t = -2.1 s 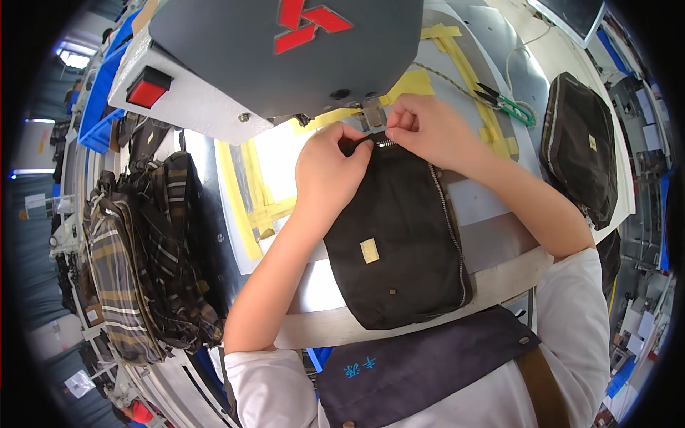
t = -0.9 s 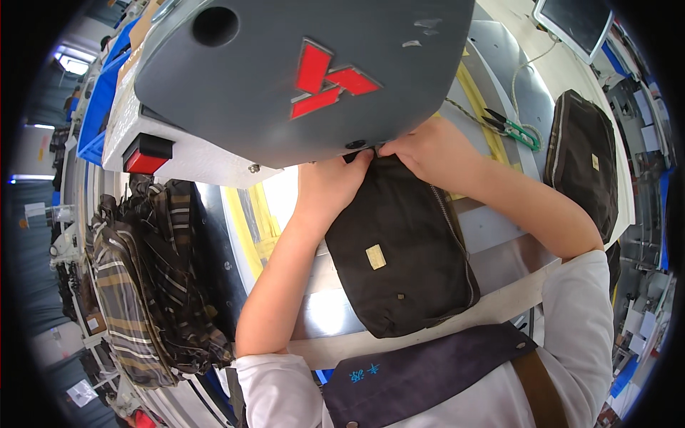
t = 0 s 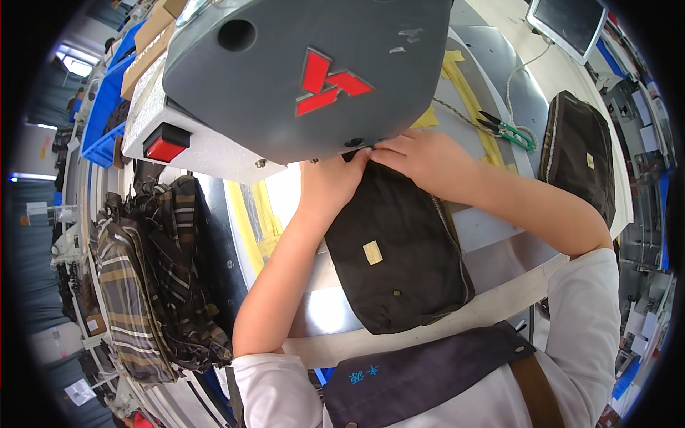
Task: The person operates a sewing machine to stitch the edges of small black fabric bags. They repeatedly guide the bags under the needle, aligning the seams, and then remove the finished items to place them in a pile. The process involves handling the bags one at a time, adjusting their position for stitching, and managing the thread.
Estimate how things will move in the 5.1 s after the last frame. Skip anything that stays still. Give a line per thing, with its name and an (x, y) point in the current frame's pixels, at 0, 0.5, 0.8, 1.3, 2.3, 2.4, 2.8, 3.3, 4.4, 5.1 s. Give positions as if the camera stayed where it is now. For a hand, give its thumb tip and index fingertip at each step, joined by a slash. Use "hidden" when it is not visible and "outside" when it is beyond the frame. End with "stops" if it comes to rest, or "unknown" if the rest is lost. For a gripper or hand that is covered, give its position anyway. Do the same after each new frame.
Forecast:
black zippered fabric bag: (398, 246) (400, 244) (396, 245) (397, 246) (395, 244) (395, 244) (391, 243) (391, 243) (382, 244) (381, 244)
left hand: (367, 145)/(354, 140) (366, 175)/(357, 155) (376, 196)/(370, 162) (374, 199)/(371, 165) (370, 198)/(369, 166) (370, 198)/(368, 166) (368, 197)/(368, 166) (370, 197)/(371, 161) (365, 199)/(365, 164) (363, 198)/(365, 162)
right hand: (399, 166)/(385, 157) (400, 168)/(380, 158) (399, 150)/(400, 143) (393, 155)/(397, 144) (397, 146)/(393, 138) (397, 146)/(392, 139) (396, 147)/(387, 146) (394, 154)/(386, 149) (408, 173)/(389, 153) (408, 172)/(388, 152)

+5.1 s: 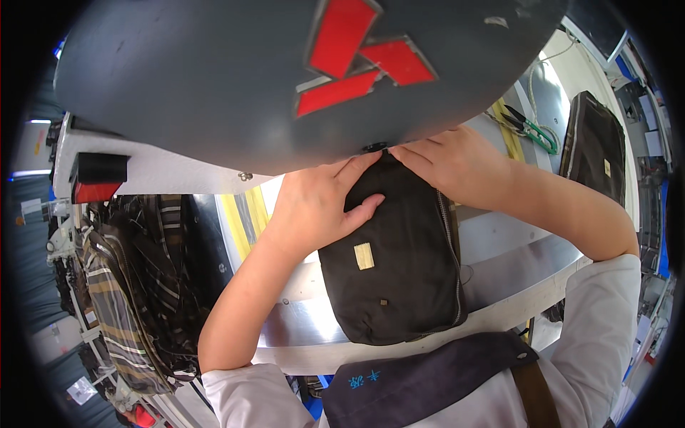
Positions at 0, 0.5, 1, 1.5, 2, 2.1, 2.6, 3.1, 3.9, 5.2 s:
black zippered fabric bag: (391, 249) (392, 242) (393, 240) (398, 248) (397, 247) (398, 249) (395, 238) (395, 239) (392, 303) (386, 303)
green thread snips: (532, 129) (532, 129) (532, 129) (532, 129) (532, 129) (532, 129) (532, 129) (532, 129) (531, 142) (405, 191)
left hand: (371, 196)/(375, 155) (365, 184)/(365, 145) (366, 185)/(367, 144) (372, 196)/(373, 158) (371, 193)/(372, 155) (372, 193)/(373, 154) (369, 179)/(367, 143) (368, 180)/(368, 146) (393, 243)/(387, 231) (396, 248)/(388, 239)
right hand: (423, 169)/(401, 145) (418, 155)/(399, 133) (417, 156)/(399, 133) (423, 170)/(404, 146) (424, 168)/(402, 145) (425, 167)/(404, 144) (422, 154)/(401, 132) (420, 155)/(402, 135) (531, 151)/(530, 135) (416, 193)/(420, 173)

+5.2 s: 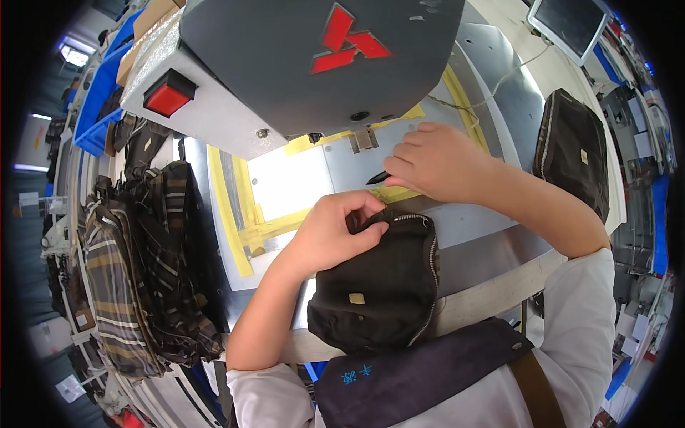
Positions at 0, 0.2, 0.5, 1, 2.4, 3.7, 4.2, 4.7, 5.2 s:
black zippered fabric bag: (375, 281) (369, 277) (405, 280) (406, 282) (390, 237) (405, 238) (417, 253) (415, 255) (411, 256)
green thread snips: (390, 175) (423, 132) (514, 171) stops
left hand: (383, 229)/(376, 221) (376, 213)/(370, 206) (380, 228)/(371, 230) (384, 255)/(381, 256) (337, 210)/(334, 196) (344, 222)/(325, 180) (374, 189)/(369, 177) (374, 192)/(371, 182) (373, 189)/(370, 184)
right hand: (400, 181)/(403, 163) (413, 145)/(413, 124) (430, 223)/(415, 205) (435, 223)/(423, 217) (444, 160)/(440, 148) (420, 167)/(411, 156) (401, 183)/(391, 168) (399, 177)/(392, 165) (396, 182)/(391, 170)

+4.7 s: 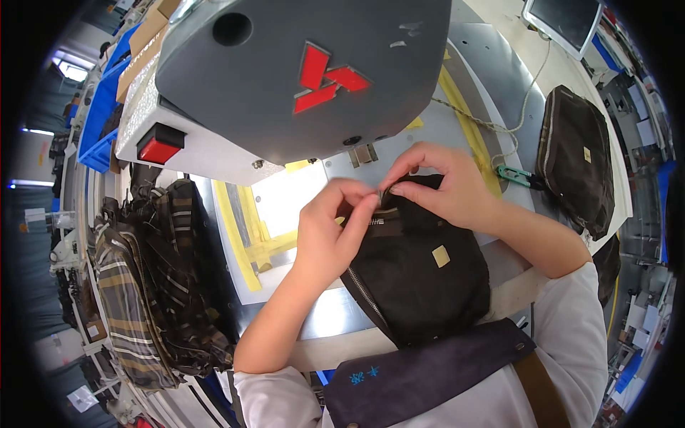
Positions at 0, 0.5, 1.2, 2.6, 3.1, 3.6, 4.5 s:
left hand: (375, 205)/(372, 196) (374, 202)/(371, 198) (366, 199)/(361, 197) (372, 214)/(375, 207) (368, 216)/(366, 212) (365, 220)/(371, 212) (378, 209)/(374, 205)
right hand: (399, 190)/(392, 178) (397, 195)/(391, 184) (401, 216)/(394, 214) (387, 197)/(394, 192) (401, 220)/(401, 213) (393, 216)/(401, 210) (396, 204)/(394, 191)

